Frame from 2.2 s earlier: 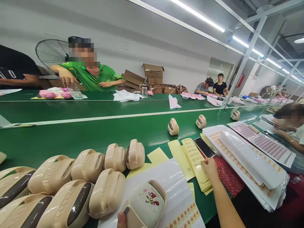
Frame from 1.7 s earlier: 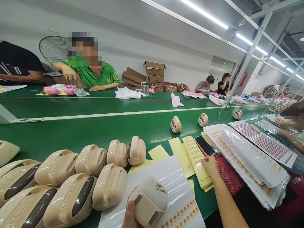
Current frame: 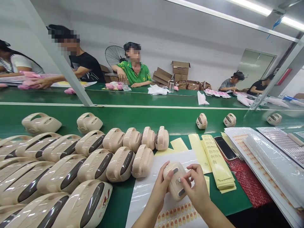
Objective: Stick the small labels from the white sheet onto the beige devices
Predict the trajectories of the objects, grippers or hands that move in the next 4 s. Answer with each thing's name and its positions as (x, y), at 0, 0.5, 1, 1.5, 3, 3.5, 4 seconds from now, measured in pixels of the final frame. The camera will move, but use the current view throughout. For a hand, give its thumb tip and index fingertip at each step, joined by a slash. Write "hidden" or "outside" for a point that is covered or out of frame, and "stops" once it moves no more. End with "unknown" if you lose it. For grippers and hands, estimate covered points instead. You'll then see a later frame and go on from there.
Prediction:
beige device with handle: (177, 181) (152, 189) (140, 203) (159, 208) (153, 207) (167, 215) (171, 219)
left hand: (171, 167)/(170, 162) (129, 186)/(144, 171) (111, 214)/(133, 185) (141, 210)/(154, 190) (137, 209)/(150, 193) outside/(158, 195) outside/(168, 200)
right hand: (181, 179)/(181, 182) (218, 159)/(219, 163) outside (171, 203)/(173, 208) outside/(170, 224) (182, 201)/(184, 204) (174, 206)/(177, 211)

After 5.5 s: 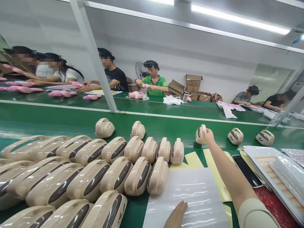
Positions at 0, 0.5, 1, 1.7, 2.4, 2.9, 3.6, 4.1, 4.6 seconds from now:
beige device with handle: (202, 135) (214, 140) stops
beige device with handle: (177, 151) (177, 151) (197, 164) (177, 206) (178, 209) (186, 225) outside outside outside
right hand: (202, 129)/(202, 129) (184, 138)/(189, 132) (202, 160)/(199, 164) outside outside (199, 218)/(197, 226) (197, 222)/(204, 194) outside outside

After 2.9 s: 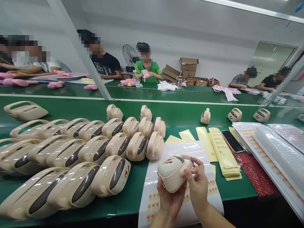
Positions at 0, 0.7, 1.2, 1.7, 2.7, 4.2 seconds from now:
beige device with handle: (174, 173) (176, 177) (156, 179) (157, 182) (172, 192) (155, 186)
left hand: (161, 175)/(168, 165) (163, 179)/(172, 165) (142, 189)/(156, 171) (148, 204)/(145, 170) (170, 212)/(170, 177) (138, 192)/(142, 174)
right hand: (185, 170)/(184, 176) (183, 172)/(190, 155) (169, 215)/(164, 212) (181, 193)/(182, 198) (175, 181)/(177, 187) (183, 209)/(183, 217)

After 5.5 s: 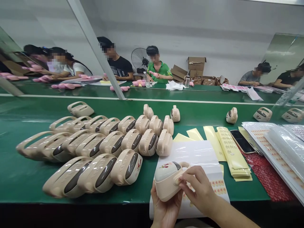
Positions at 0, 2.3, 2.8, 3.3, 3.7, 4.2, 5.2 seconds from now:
beige device with handle: (170, 180) (215, 111) stops
beige device with handle: (175, 114) hidden (180, 167) (181, 165) (188, 164) (188, 164) (172, 168)
right hand: (184, 183)/(180, 180) (232, 155)/(231, 154) (231, 152)/(231, 154) (225, 147)/(227, 152) (192, 162)/(194, 166) (192, 163)/(192, 167) (237, 148)/(237, 150)

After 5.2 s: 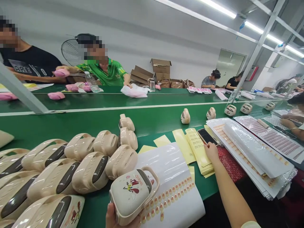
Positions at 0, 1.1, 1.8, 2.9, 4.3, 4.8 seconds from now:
beige device with handle: (133, 193) (136, 192) (142, 191) (144, 194) outside outside
left hand: (109, 200)/(123, 189) (112, 206)/(120, 186) (121, 201)/(135, 184) (123, 206)/(136, 192) outside outside/(111, 225)
right hand: (205, 144)/(205, 147) (168, 214)/(164, 213) (151, 193)/(153, 195) (149, 197)/(161, 167) outside (144, 204)/(147, 207)

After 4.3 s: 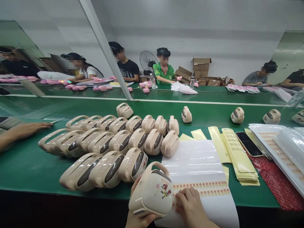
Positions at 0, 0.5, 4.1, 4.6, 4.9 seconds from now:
beige device with handle: (152, 192) (170, 196) (226, 112) stops
left hand: (144, 209)/(133, 181) (175, 215)/(165, 181) unknown
right hand: (178, 202)/(175, 198) (185, 179)/(187, 182) (219, 151)/(217, 152) (243, 149)/(242, 153) (243, 147)/(242, 150)

